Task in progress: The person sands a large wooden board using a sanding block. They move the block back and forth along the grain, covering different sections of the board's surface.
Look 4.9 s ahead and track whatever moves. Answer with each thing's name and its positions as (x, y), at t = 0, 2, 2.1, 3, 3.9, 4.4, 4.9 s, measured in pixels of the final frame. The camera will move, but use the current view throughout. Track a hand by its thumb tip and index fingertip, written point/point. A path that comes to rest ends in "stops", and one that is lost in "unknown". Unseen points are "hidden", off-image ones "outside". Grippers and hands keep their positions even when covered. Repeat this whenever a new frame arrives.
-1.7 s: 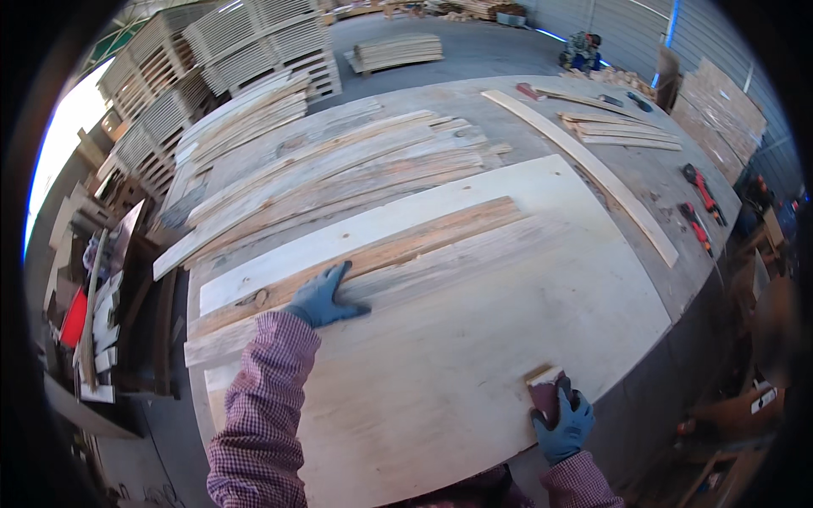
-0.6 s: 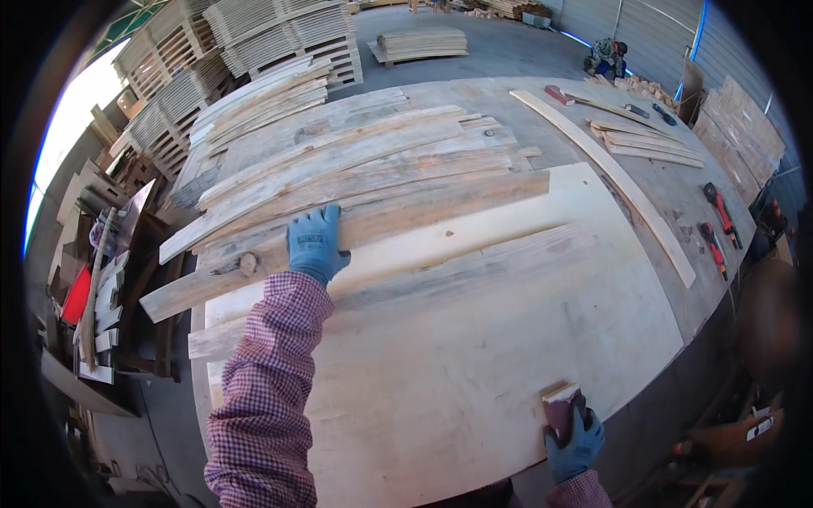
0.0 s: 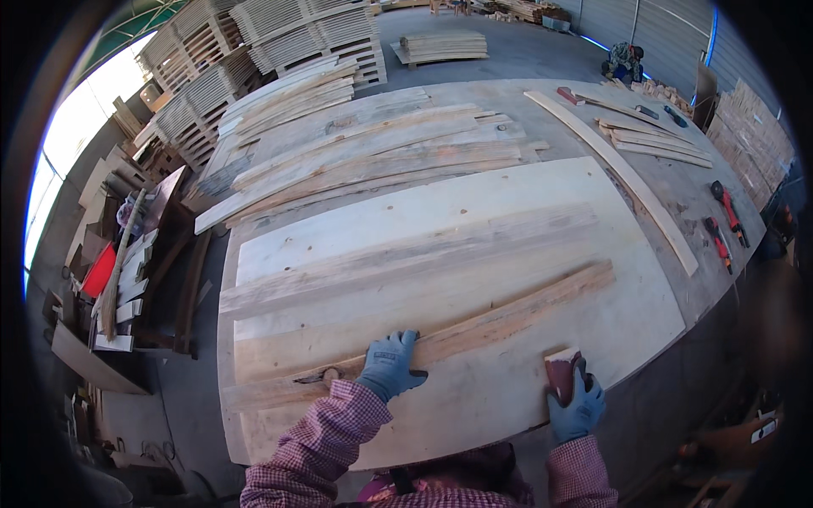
red sandpaper sanding block: (564, 376) (487, 314) (479, 315) (505, 299) (531, 302) (516, 281) (523, 285)
pale grey wooden plank: (406, 251) (448, 341) (448, 341) (442, 340) (444, 338) (441, 338) (437, 340)
left hand: (425, 375)/(413, 335) (417, 355)/(405, 338) stops
right hand: (550, 396)/(582, 363) (472, 338)/(490, 305) (473, 338)/(489, 304) (508, 316)/(526, 283) (515, 323)/(537, 293) (502, 308)/(518, 274) (508, 309)/(528, 275)

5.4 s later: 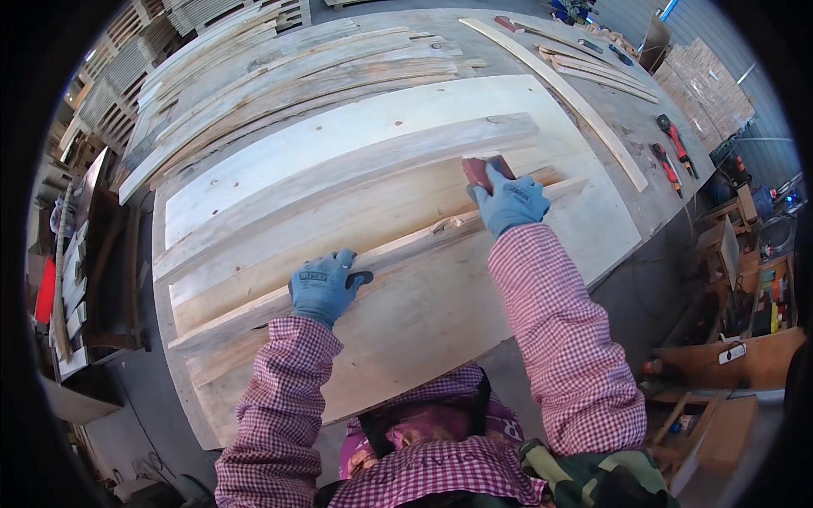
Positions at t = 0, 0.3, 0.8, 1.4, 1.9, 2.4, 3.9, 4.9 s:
red sandpaper sanding block: (488, 177) (453, 206) (499, 196) (460, 206) (514, 188) (542, 210) (529, 259) (534, 261)
pale grey wooden plank: (384, 257) (384, 257) (385, 254) (385, 254) (387, 254) (386, 256) (350, 159) (346, 174)
left hand: (366, 276)/(347, 260) (365, 277)/(346, 262) (364, 270)/(345, 253) (364, 271)/(345, 255) (367, 276)/(348, 262) (369, 279)/(351, 263) (309, 198)/(288, 151) (321, 204)/(305, 162)
right hand: (471, 194)/(489, 167) (448, 226)/(462, 195) (468, 222)/(488, 190) (456, 233)/(467, 198) (493, 210)/(506, 186) (529, 231)/(545, 206) (511, 278)/(532, 255) (517, 282)/(540, 255)

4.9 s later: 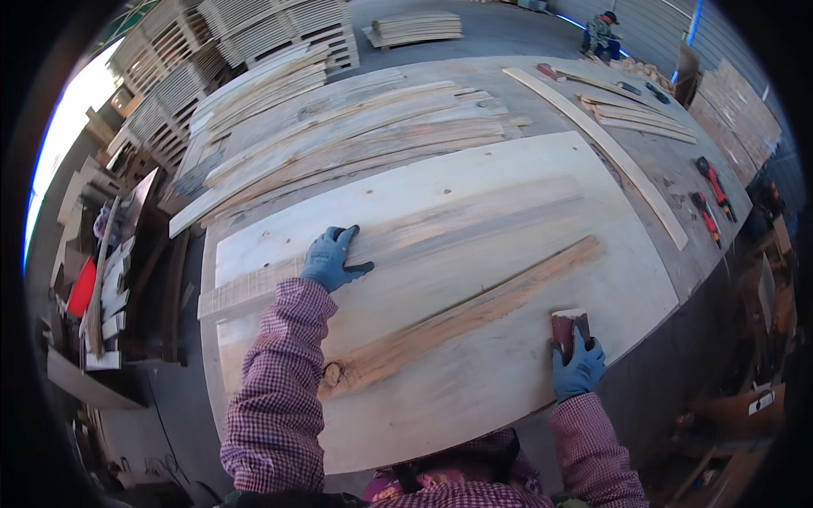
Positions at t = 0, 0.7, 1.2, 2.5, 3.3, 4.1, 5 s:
left hand: (369, 270)/(354, 228) (326, 416)/(286, 389) (335, 443)/(308, 418) (359, 457)/(353, 439) (374, 438)/(353, 414) (329, 446)/(312, 425) (332, 407)/(299, 372)
right hand: (553, 351)/(577, 325) (589, 336)/(607, 312) (548, 449)/(556, 438) (522, 420)/(531, 416) (618, 375)/(630, 368) (566, 335)/(597, 313) (560, 331)/(591, 303)

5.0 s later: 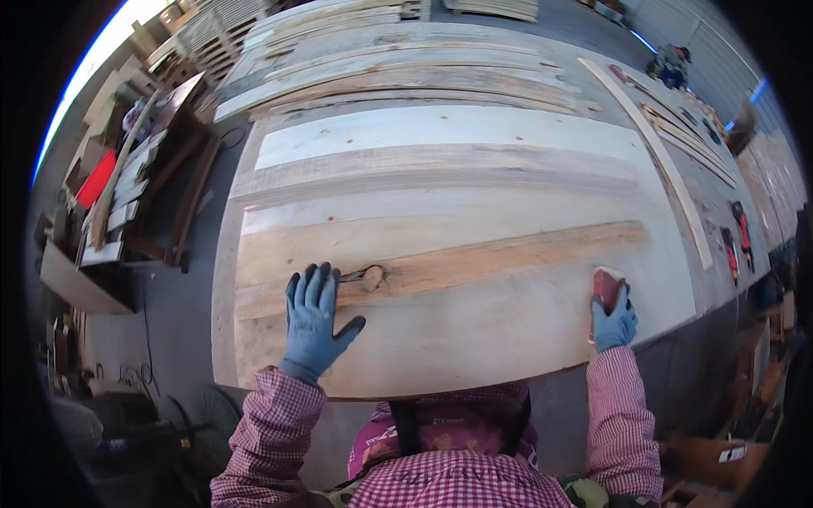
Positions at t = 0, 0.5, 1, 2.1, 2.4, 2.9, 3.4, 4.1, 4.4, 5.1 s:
red sandpaper sanding block: (606, 295) (593, 314) (476, 288) (443, 297) (513, 284) (510, 317) (535, 304) (591, 309) (664, 292) (657, 312)
orange-brown plank with a large knot: (455, 265) (475, 267) (480, 304) (471, 306) (465, 311) (479, 335) (484, 337) (498, 332) (504, 331) (504, 333)
left hand: (356, 322)/(332, 272) (396, 318)/(375, 273) (401, 369)/(374, 325) (406, 363)/(382, 325) (397, 359)/(378, 321) (391, 365)/(370, 321) (390, 364)/(368, 322) (383, 363)/(365, 316) stops
right hand: (592, 301)/(624, 283) (575, 317)/(609, 291) (472, 316)/(471, 279) (446, 327)/(446, 286) (499, 313)/(511, 273) (503, 343)/(514, 304) (525, 325)/(542, 290) (580, 329)/(605, 298) (649, 296)/(666, 292) (652, 315)/(667, 299)

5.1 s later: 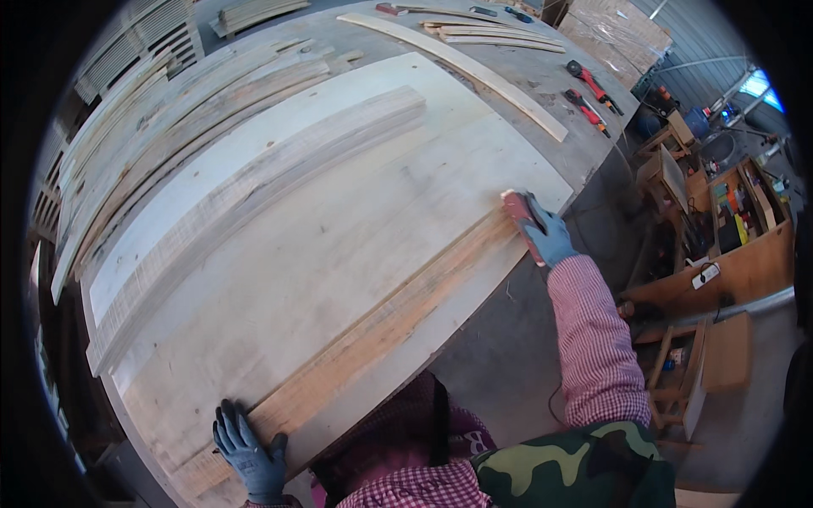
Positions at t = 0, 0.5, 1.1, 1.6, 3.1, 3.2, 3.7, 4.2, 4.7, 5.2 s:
red sandpaper sanding block: (523, 221) (514, 201) (486, 223) (324, 343) (423, 253) (488, 218) (495, 209) (501, 204) (500, 208) (303, 374)
orange-brown plank with a large knot: (376, 334) (372, 335) (371, 339) (347, 360) (339, 367) (339, 367) (339, 367) (339, 367) (334, 370) (362, 353)
left hand: (278, 436)/(234, 406) (280, 435)/(232, 407) (282, 437)/(234, 408) (286, 433)/(236, 404) (213, 470)/(176, 441) (184, 472)/(169, 445) (175, 466)/(162, 434) (213, 499)/(179, 485) (266, 444)/(216, 418) (275, 453)/(228, 433)
right hand: (523, 224)/(532, 197) (513, 208)/(521, 182) (483, 249)/(495, 213) (348, 367)/(327, 328) (422, 279)/(426, 235) (482, 233)/(490, 197) (497, 219)/(505, 189) (503, 214)/(513, 186) (500, 220)/(512, 191) (331, 386)/(306, 354)

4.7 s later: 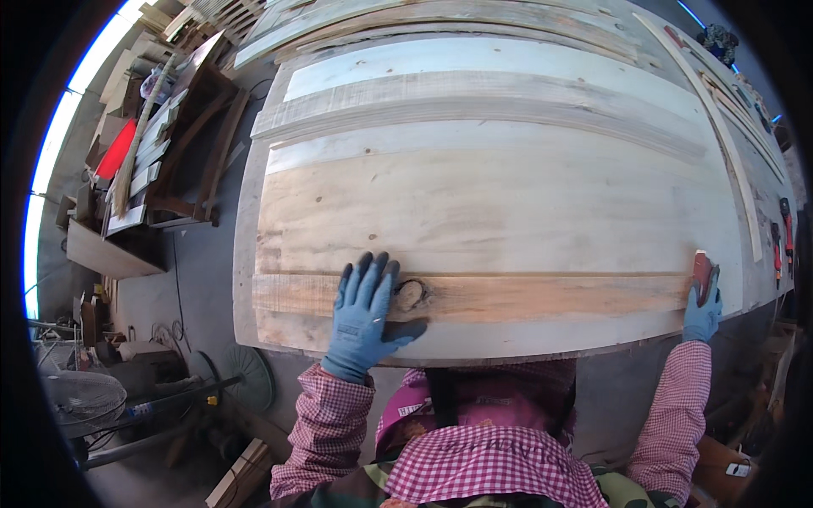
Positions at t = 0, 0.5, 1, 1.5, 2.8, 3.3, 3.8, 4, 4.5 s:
red sandpaper sanding block: (701, 276) (522, 284) (673, 261) (709, 282) (669, 254) (700, 262) (723, 263) (692, 252) (724, 250)
orange-brown plank with a large knot: (495, 297) (526, 301) (524, 303) (530, 299) (529, 283) (533, 282) (542, 273) stops
left hand: (413, 318)/(389, 261) (409, 331)/(382, 282) (397, 334)/(376, 284) (401, 335)/(378, 289) (393, 308)/(382, 285) (391, 306)/(381, 285) (396, 296)/(386, 275) (392, 294)/(382, 275) (389, 296)/(379, 275)
right hand: (696, 284)/(716, 269) (531, 311)/(543, 269) (663, 277)/(685, 258) (703, 282)/(722, 279) (659, 276)/(681, 249) (685, 272)/(706, 256) (710, 267)/(727, 253) (681, 270)/(700, 248) (713, 257)/(731, 246)

